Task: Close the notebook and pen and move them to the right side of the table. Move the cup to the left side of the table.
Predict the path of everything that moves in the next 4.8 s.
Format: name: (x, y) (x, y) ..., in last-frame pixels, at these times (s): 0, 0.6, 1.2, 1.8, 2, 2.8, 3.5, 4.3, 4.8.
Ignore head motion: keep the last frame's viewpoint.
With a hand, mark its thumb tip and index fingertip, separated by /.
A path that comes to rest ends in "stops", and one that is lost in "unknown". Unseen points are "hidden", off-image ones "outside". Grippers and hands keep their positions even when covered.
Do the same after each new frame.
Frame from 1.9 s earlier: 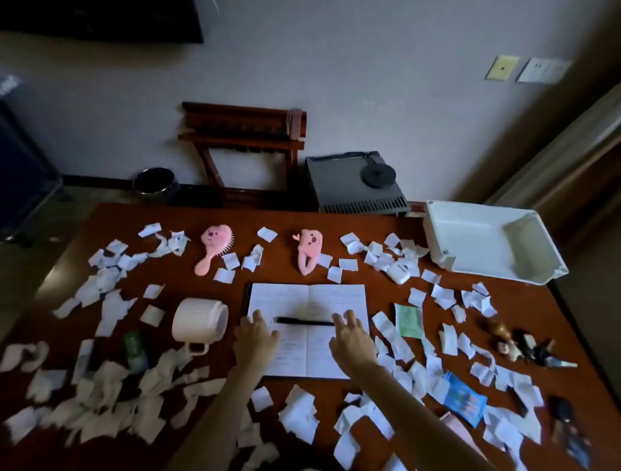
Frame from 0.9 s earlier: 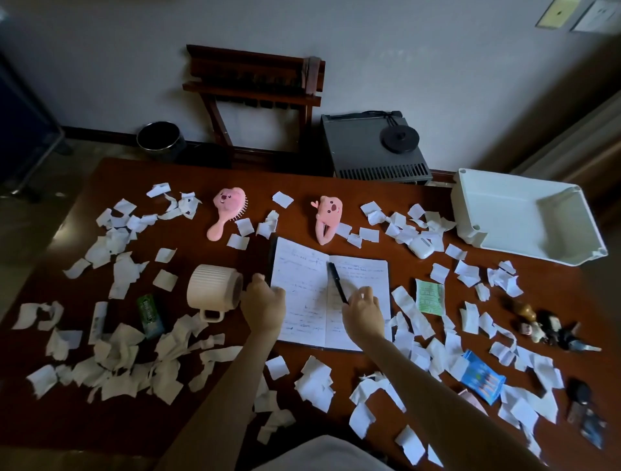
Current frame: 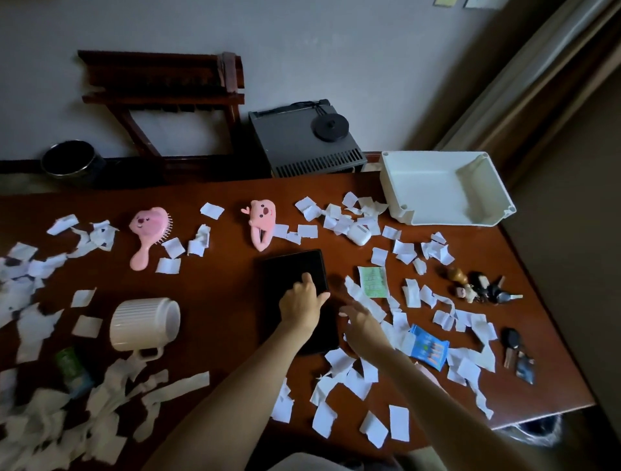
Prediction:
black notebook: (296, 296) (281, 306) (345, 285) (528, 277) (541, 272) (476, 276) (482, 269) stops
ribbed cream mug: (146, 324) (146, 324) (146, 324) (146, 324) (146, 324) (146, 324) (146, 324) (152, 322) (190, 321)
left hand: (325, 289)/(302, 271) (268, 307)/(253, 302) (340, 284)/(323, 279) (534, 282)/(513, 282) (531, 281)/(549, 281) (481, 275)/(467, 265) (434, 272)/(425, 267) (140, 328)/(133, 324) (166, 357)/(165, 357)
right hand: (346, 316)/(339, 307) (317, 317)/(315, 311) (383, 297)/(372, 291) (570, 281)/(566, 276) (584, 271)/(580, 267) (515, 279)/(513, 273) (465, 283)/(463, 261) (166, 338)/(156, 300) (201, 345)/(203, 324)

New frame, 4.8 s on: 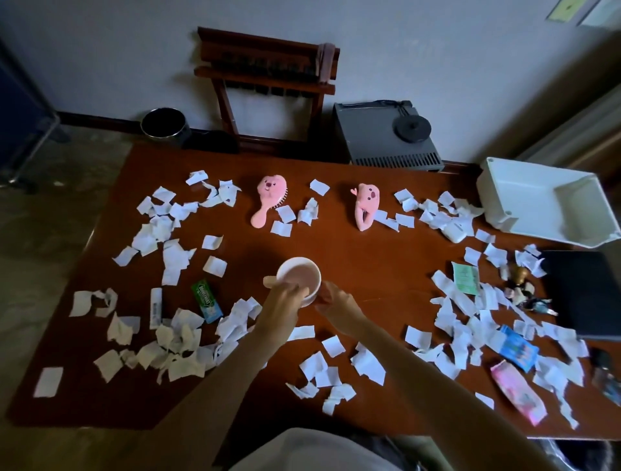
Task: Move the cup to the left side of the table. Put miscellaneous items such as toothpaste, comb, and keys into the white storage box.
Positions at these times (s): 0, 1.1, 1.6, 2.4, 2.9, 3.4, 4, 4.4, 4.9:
ribbed cream mug: (298, 280) (226, 254) (94, 258) (126, 248) (107, 243) (107, 243) hidden hidden hidden
small white tube: (155, 308) (155, 308) (155, 308) (155, 308) (155, 308) (193, 260) (459, 298) (527, 244) (560, 190)
green gum container: (207, 300) (207, 300) (207, 300) (204, 298) (202, 296) (249, 273) (484, 289) (542, 251) (581, 203)
left hand: (283, 305)/(282, 305) (180, 247)/(189, 242) unknown
right hand: (314, 300)/(314, 284) (215, 285)/(233, 241) (73, 280)/(97, 243) (123, 258)/(134, 234) (198, 297)/(224, 284) (245, 284)/(261, 276) (475, 301)/(487, 301) (531, 260)/(542, 268) (568, 215)/(574, 219)

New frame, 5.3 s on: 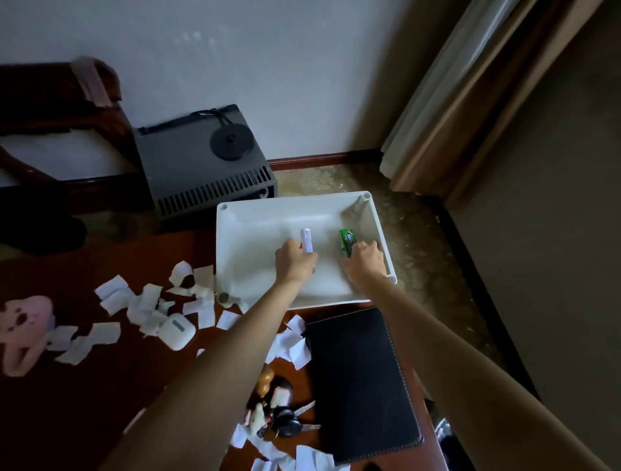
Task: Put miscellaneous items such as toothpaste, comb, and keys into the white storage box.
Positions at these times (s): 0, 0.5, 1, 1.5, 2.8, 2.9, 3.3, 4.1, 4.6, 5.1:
small white tube: (307, 241) (327, 228) (342, 225) (340, 223) stops
green gum container: (347, 242) (349, 225) (353, 225) (352, 223) (352, 217) stops
keychain with charms: (274, 406) (274, 406) (274, 406) (274, 406) (256, 411) (252, 427) (273, 422) (307, 306) (328, 277) (353, 261)
light green sachet: (182, 408) (182, 408) (182, 408) (182, 408) (182, 408) (182, 408) (191, 407) (243, 279) (275, 257) (291, 257)
left hand: (309, 257)/(309, 262) (335, 232)/(325, 233) (341, 227)/(336, 221) (337, 226)/(340, 216) (201, 435)/(206, 417) (190, 434)/(188, 414) (195, 420)/(166, 403) (240, 289)/(230, 275) (268, 269)/(261, 255) (286, 269)/(280, 255)
right hand: (349, 251)/(358, 252) (348, 234)/(360, 224) (360, 238)/(365, 229) (363, 239)/(363, 239) (264, 414)/(268, 424) (258, 414)/(259, 434) (268, 402)/(271, 388) (310, 277)/(292, 276) (342, 257)/(333, 248) (371, 253)/(366, 243)

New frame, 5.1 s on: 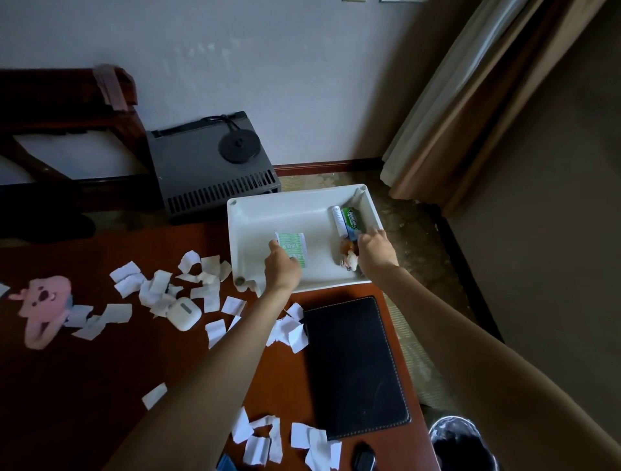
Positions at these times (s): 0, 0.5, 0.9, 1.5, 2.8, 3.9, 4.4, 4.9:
light green sachet: (292, 249) (313, 227) (316, 226) (322, 223) stops
blue packet: (226, 463) hidden hidden hidden outside (263, 362) (278, 245) (276, 243)
black car key with tag: (364, 458) hidden hidden hidden (363, 447) (311, 362) (322, 246) (304, 234)
left hand: (288, 260)/(282, 247) (303, 235)/(311, 237) (310, 235)/(306, 216) (309, 230)/(319, 219) (271, 460)/(279, 434) (257, 370)/(243, 376) (270, 242)/(268, 238) (267, 233)/(265, 230)
right hand: (366, 247)/(362, 238) (344, 237)/(345, 222) (339, 233)/(337, 227) (341, 235)/(339, 230) outside/(385, 460) (320, 360)/(320, 379) (332, 220)/(331, 226) (304, 205)/(306, 207)

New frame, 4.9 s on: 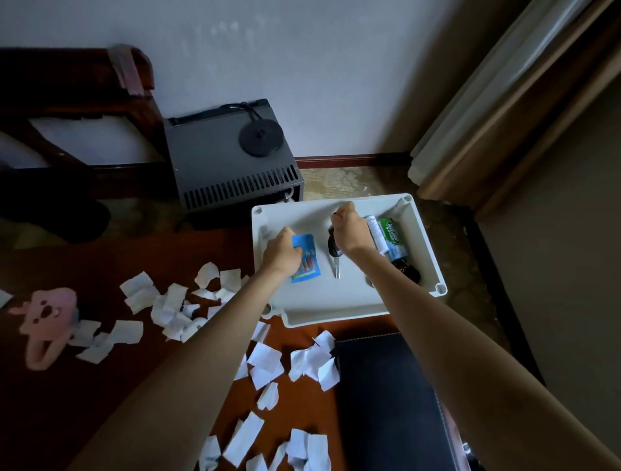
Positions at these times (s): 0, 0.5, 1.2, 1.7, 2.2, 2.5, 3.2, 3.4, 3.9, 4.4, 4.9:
blue packet: (304, 257) (309, 249) (314, 241) (309, 240) stops
black car key with tag: (335, 247) (327, 237) stops
pink plush hair clip: (49, 324) (49, 324) (49, 324) (49, 324) (49, 324) (68, 320) outside outside outside (196, 285) (340, 289)
pink hairbrush: outside outside outside outside outside outside outside outside outside (108, 282) (298, 265)
left hand: (294, 246)/(292, 241) (301, 258)/(298, 227) (301, 256)/(312, 230) (230, 255)/(237, 236) (50, 350)/outside (48, 339)/(56, 350) outside outside outside (70, 314)/(72, 293) (261, 278)/(268, 258)
right hand: (338, 216)/(340, 216) (331, 260)/(320, 247) (341, 253)/(330, 233) (296, 292)/(281, 272) (106, 387)/(94, 348) (106, 359)/(103, 326) outside outside outside (200, 305)/(202, 266) (359, 299)/(348, 269)

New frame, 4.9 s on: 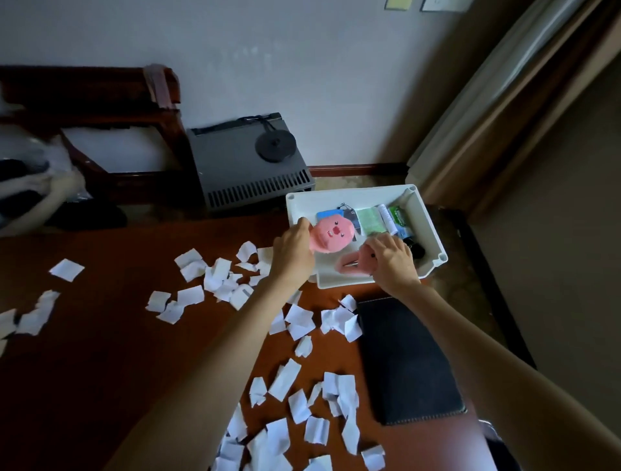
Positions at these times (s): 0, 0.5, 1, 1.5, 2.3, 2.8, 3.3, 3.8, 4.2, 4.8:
pink plush hair clip: (360, 260) (370, 263) stops
pink hairbrush: (330, 235) (364, 235) (364, 238) (365, 235) (356, 239) stops
left hand: (302, 244)/(307, 230) (336, 242)/(343, 228) (337, 241)/(346, 233) (339, 244)/(350, 214) (236, 400)/(243, 377) outside outside outside outside outside
right hand: (377, 266)/(367, 243) (389, 270)/(373, 251) (398, 264)/(375, 250) (407, 269)/(379, 248) (294, 448)/(277, 414) outside outside outside outside outside

